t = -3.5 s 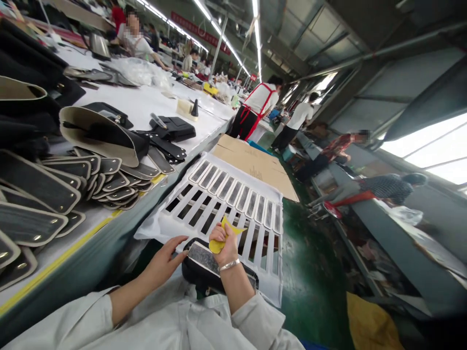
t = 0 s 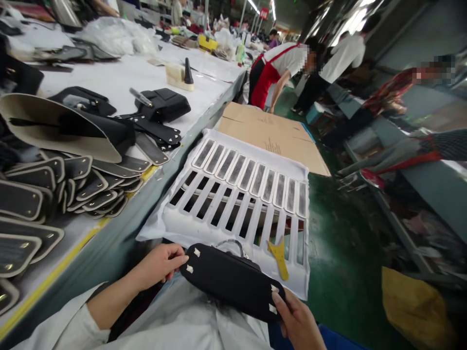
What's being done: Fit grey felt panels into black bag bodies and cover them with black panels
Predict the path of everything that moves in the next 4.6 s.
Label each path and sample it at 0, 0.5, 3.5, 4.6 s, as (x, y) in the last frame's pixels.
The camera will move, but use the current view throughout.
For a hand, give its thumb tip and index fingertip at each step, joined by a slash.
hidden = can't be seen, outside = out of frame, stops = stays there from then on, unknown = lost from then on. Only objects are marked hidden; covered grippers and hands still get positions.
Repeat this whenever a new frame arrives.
black bag body with grey felt insert: (237, 261) (237, 261) (224, 304) (258, 271)
black cover panel with metal studs: (232, 282) (232, 281) (242, 287) (238, 289)
left hand: (191, 257)/(180, 265) (191, 255)/(180, 263) (252, 308)/(246, 287) (259, 314)/(266, 299)
right hand: (271, 292)/(272, 303) (271, 292)/(272, 303) (289, 304)/(292, 320) (283, 313)/(286, 332)

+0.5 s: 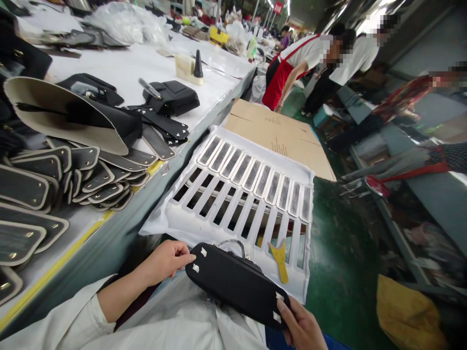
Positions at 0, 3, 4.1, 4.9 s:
black bag body with grey felt insert: (242, 262) (227, 307) (262, 275) (266, 279)
black cover panel with metal studs: (237, 285) (248, 292) (243, 293) (244, 296)
left hand: (197, 256)/(186, 263) (257, 314)/(251, 292) (263, 320)/(271, 305) (271, 327)/(279, 311)
right hand: (277, 299)/(276, 309) (294, 311)/(296, 328) (287, 320)/(289, 340) (303, 328)/(301, 346)

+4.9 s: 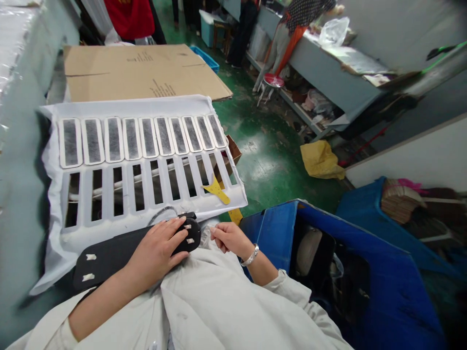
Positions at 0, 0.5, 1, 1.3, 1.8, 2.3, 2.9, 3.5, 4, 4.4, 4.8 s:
black bag body with grey felt insert: (184, 218) (185, 219) (187, 217) (188, 218) (189, 219) (183, 218) (180, 215) (178, 213) (178, 214) (147, 221) (130, 229)
left hand: (184, 249)/(187, 233) (183, 249)/(189, 234) (187, 249)/(193, 235) (189, 251)/(194, 236) (187, 251)/(194, 237) (183, 250)/(194, 241) (182, 249)/(193, 242) (184, 248)/(194, 239) (186, 252)/(196, 239) (89, 253)/(81, 246) (71, 262)/(69, 277)
right hand: (210, 229)/(213, 240) (197, 239)/(200, 248) (200, 235)/(206, 242) (200, 235)/(205, 244) (198, 246)/(204, 249) (195, 245)/(202, 248) (199, 234)/(202, 241) (196, 235)/(200, 241) (197, 234)/(202, 239) (188, 231)/(189, 205) (133, 272)/(128, 230)

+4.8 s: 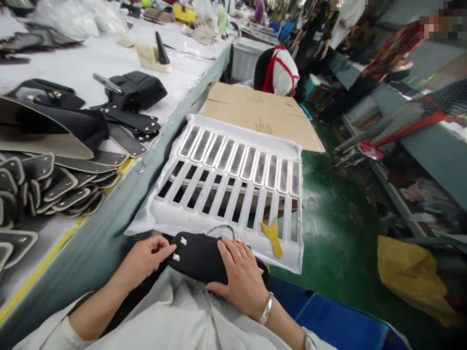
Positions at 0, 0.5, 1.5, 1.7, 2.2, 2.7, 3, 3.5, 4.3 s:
black bag body with grey felt insert: (219, 243) (212, 239) (206, 265) (205, 265) (207, 262) (209, 260) (207, 263) (205, 266) (203, 268)
black cover panel with metal studs: (215, 262) (211, 260) (205, 263) (204, 263) (204, 257) (205, 256) (204, 259) stops
left hand: (177, 245)/(166, 253) (174, 244)/(162, 257) (163, 257)/(156, 253) (166, 256)/(157, 252) (167, 249)/(174, 235) (171, 239)/(176, 233) (173, 239)/(179, 232) (173, 234)/(181, 232) (179, 264)/(183, 232)
right hand: (207, 287)/(217, 242) (206, 282)/(215, 243) (180, 271)/(170, 256) (181, 270)/(170, 255) (179, 269)/(169, 254) (178, 267)/(173, 247) (176, 267)/(175, 245) (175, 269)/(175, 248) (216, 287)/(219, 252)

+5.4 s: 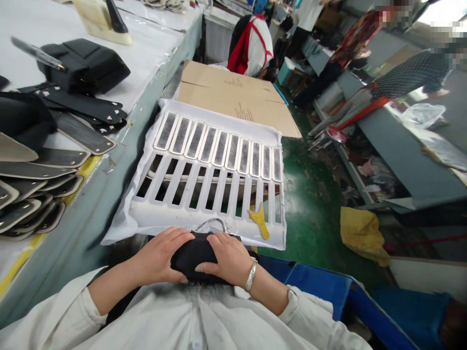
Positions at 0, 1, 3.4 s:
black bag body with grey felt insert: (203, 272) (203, 273) (217, 295)
black cover panel with metal studs: (198, 255) (202, 258) (209, 273)
left hand: (183, 276)/(194, 242) (193, 277)/(199, 240) (189, 257)/(188, 239)
right hand: (195, 271)/(208, 247) (198, 251)/(207, 247) (248, 269)/(245, 254)

